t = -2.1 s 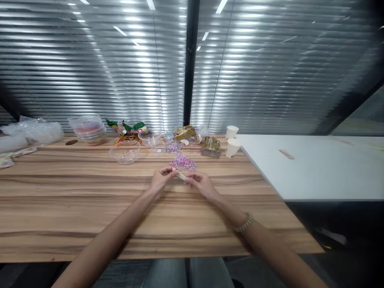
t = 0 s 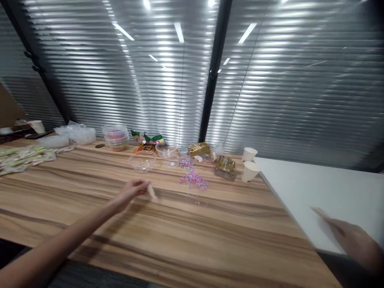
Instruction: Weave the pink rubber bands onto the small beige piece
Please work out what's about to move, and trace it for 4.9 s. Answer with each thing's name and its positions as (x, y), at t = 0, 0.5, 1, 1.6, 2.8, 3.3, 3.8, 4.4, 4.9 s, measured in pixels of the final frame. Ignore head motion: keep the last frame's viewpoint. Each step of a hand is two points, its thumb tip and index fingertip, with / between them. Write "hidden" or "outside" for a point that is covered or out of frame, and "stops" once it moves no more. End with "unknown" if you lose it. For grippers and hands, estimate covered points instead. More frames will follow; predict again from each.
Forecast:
small beige stick: (151, 191) (63, 161) (63, 161) hidden hidden hidden hidden hidden hidden
small beige stick: hidden (237, 199) (196, 202) (203, 201) (212, 194) (217, 192) (208, 202) (209, 200) (205, 204)
left hand: (149, 181)/(148, 184) (104, 173)/(100, 170) (194, 194)/(192, 183) (191, 194)/(193, 193) (195, 200)/(199, 198) (199, 210)/(203, 200) (196, 202)/(200, 200) (195, 199)/(196, 198) (197, 203)/(199, 201)

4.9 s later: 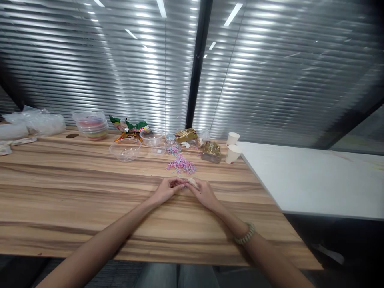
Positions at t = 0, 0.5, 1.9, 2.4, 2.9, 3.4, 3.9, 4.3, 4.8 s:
small beige stick: (193, 182) (192, 184) (188, 180) (190, 178) (188, 182) (192, 178) (185, 183) (213, 167) (186, 181)
left hand: (186, 186)/(187, 185) (186, 188)/(187, 187) (184, 186)/(185, 175) (187, 186)/(191, 186) (185, 180)/(184, 189) (190, 192)/(190, 193) (183, 182)/(184, 187) (175, 175)/(175, 170) (186, 185)/(188, 184)
right hand: (188, 184)/(187, 186) (188, 185)/(188, 188) (191, 183)/(185, 182) (192, 182)/(189, 185) (190, 184)/(187, 187) (191, 178)/(192, 189) (189, 188)/(185, 189) (213, 169)/(206, 170) (190, 181)/(192, 181)

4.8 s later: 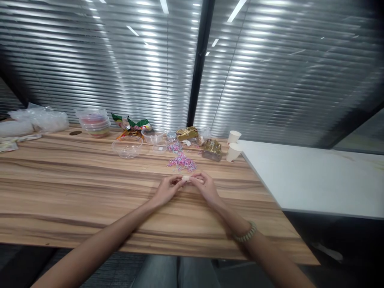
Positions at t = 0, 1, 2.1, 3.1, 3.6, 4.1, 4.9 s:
left hand: (186, 182)/(188, 181) (184, 186)/(190, 182) (186, 183)/(187, 184) (185, 180)/(187, 185) (182, 184)/(183, 175) (183, 188)/(186, 179) (188, 187)/(188, 192)
right hand: (190, 179)/(192, 178) (192, 182)/(190, 182) (188, 182)/(190, 185) (187, 183)/(190, 187) (188, 182)/(191, 192) (187, 184)/(189, 194) (191, 175)/(191, 183)

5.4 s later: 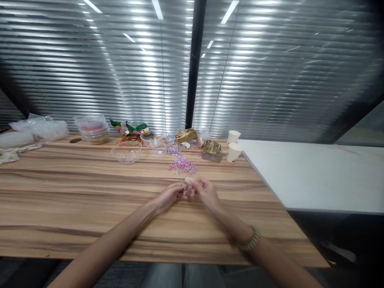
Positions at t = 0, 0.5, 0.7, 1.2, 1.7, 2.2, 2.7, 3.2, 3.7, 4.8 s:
small beige stick: (188, 182) (182, 190) (184, 187) (192, 180) (185, 188) (198, 176) (188, 187) (184, 186) (185, 186) (187, 183)
left hand: (187, 186)/(189, 191) (183, 184)/(184, 187) (186, 186)/(185, 190) (186, 188)/(186, 192) (183, 185)/(183, 190) (186, 188)/(187, 179) (187, 191)/(187, 186) (187, 193)/(188, 184) (186, 188)/(188, 185) (181, 186)/(184, 182)
right hand: (191, 181)/(192, 187) (187, 191)/(185, 192) (189, 191)/(187, 191) (192, 182)/(189, 190) (192, 191)/(189, 194) (199, 177)/(195, 182) (189, 189)/(183, 186) (189, 188)/(185, 184) (190, 189)/(185, 185) (193, 185)/(190, 183)

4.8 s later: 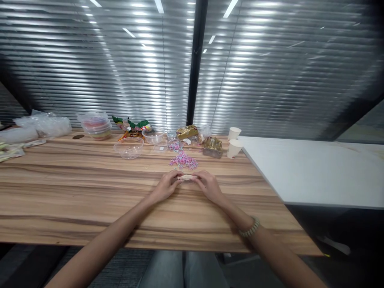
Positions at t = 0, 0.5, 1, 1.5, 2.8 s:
right hand: (193, 179)/(191, 177) (192, 180)/(186, 180) (191, 183)/(186, 181) (189, 186)/(185, 185) (190, 181)/(187, 179)

